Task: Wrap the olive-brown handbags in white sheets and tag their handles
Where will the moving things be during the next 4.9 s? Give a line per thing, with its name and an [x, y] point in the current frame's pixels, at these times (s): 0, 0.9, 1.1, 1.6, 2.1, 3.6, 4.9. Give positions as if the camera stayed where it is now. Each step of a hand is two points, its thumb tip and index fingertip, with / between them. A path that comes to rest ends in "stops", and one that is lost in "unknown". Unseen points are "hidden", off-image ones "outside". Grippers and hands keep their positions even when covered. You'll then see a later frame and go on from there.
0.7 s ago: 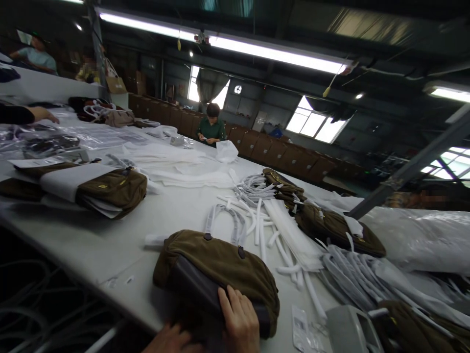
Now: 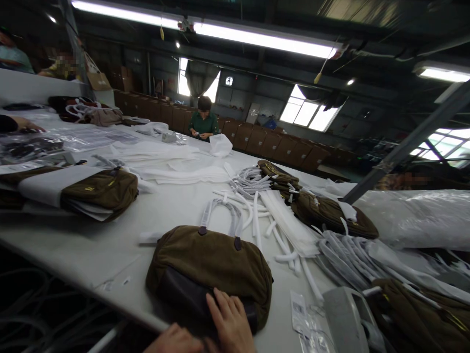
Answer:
olive-brown handbag: [209, 275] [212, 263] [214, 262] [213, 264] [208, 265] [214, 264] [214, 262]
left hand: outside/[207, 335] [190, 282]/[193, 258] [201, 277]/[196, 258] [191, 264]/[194, 259] [177, 267]/[182, 271] [152, 250]/[151, 253] [198, 298]/[215, 272]
right hand: [214, 323]/[214, 291] [232, 302]/[234, 275] [230, 300]/[233, 274] [238, 272]/[246, 268] [262, 290]/[250, 274] [216, 271]/[213, 265] unknown

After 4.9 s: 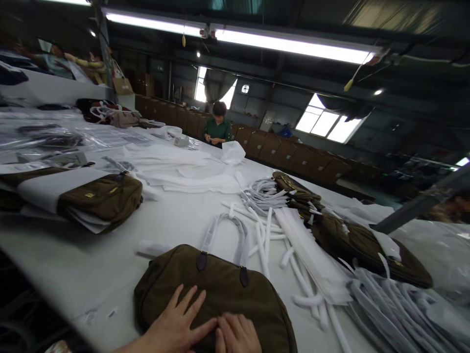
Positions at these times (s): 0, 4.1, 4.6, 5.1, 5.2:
olive-brown handbag: [214, 302] [213, 315] stops
white foam padding sheet: hidden [294, 227] [299, 237] [248, 268] [223, 294]
white foam tube: hidden hidden hidden [247, 240] [212, 267]

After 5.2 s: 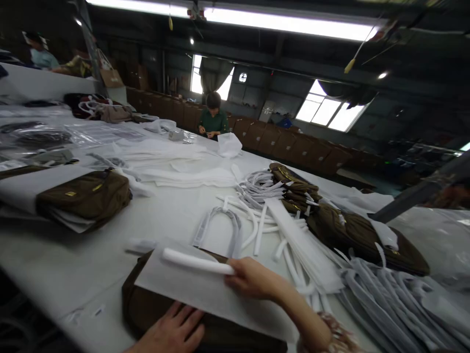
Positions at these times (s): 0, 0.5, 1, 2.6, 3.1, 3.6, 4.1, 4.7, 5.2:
olive-brown handbag: [202, 314] [202, 314] [202, 314] hidden hidden [195, 305] [203, 311] [198, 300] [200, 294]
white foam padding sheet: [209, 289] [200, 279] [206, 279] hidden hidden outside [188, 346] outside [124, 325]
white foam tube: [200, 262] [230, 226] [210, 283] hidden hidden hidden outside outside hidden
left hand: [187, 340]/[202, 327] outside/[207, 313] outside/[206, 315] unknown
right hand: [233, 278]/[235, 278] [238, 258]/[236, 245] [214, 285]/[209, 288] unknown

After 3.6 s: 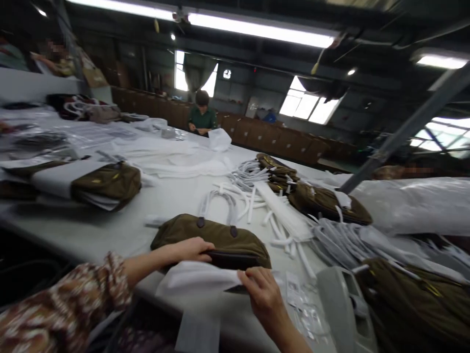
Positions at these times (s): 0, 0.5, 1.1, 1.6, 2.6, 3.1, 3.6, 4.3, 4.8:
white foam padding sheet: [202, 281] [208, 272] [254, 281] stops
long white wrapping strip: [198, 331] [198, 331] [198, 331] [198, 331] [222, 209] [229, 202] [212, 264] [211, 264] [213, 254]
left hand: [210, 259]/[212, 258] [214, 261]/[215, 252] [204, 271]/[220, 257] [204, 278]/[220, 265] [205, 270]/[223, 264] [204, 276]/[221, 267] [202, 273]/[212, 269] [211, 281]/[221, 257] [209, 287]/[219, 256]
right hand: [251, 274]/[239, 268] [221, 268]/[217, 264] [221, 273]/[218, 275] [232, 278]/[227, 262] [220, 211]/[224, 209] [234, 212]/[232, 214] [233, 283]/[218, 267] [226, 270]/[228, 251] [215, 281]/[217, 253]

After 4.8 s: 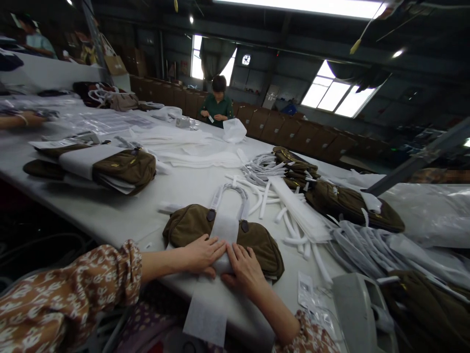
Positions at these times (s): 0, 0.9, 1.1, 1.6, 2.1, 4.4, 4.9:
left hand: [217, 277]/[228, 248] [214, 264]/[225, 257] [215, 265]/[226, 258] [212, 269]/[226, 259] [216, 254]/[215, 247] unknown
right hand: [223, 272]/[226, 245] [240, 279]/[224, 260] [239, 321]/[219, 301] [239, 272]/[227, 267] [237, 258]/[235, 257] outside outside

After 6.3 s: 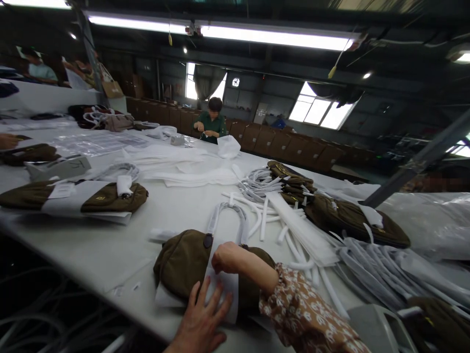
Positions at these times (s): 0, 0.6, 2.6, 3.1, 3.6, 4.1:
piece of clear tape: hidden hidden outside [231, 279] [228, 269] [231, 275]
left hand: [223, 332]/[231, 296] [229, 322]/[232, 296] [226, 317]/[235, 295] [223, 312]/[235, 294] [222, 307]/[235, 294] [221, 309]/[227, 286]
right hand: [222, 268]/[215, 268] [221, 258]/[222, 247] outside [236, 275]/[233, 279] [224, 267]/[227, 258] [234, 277]/[228, 265]

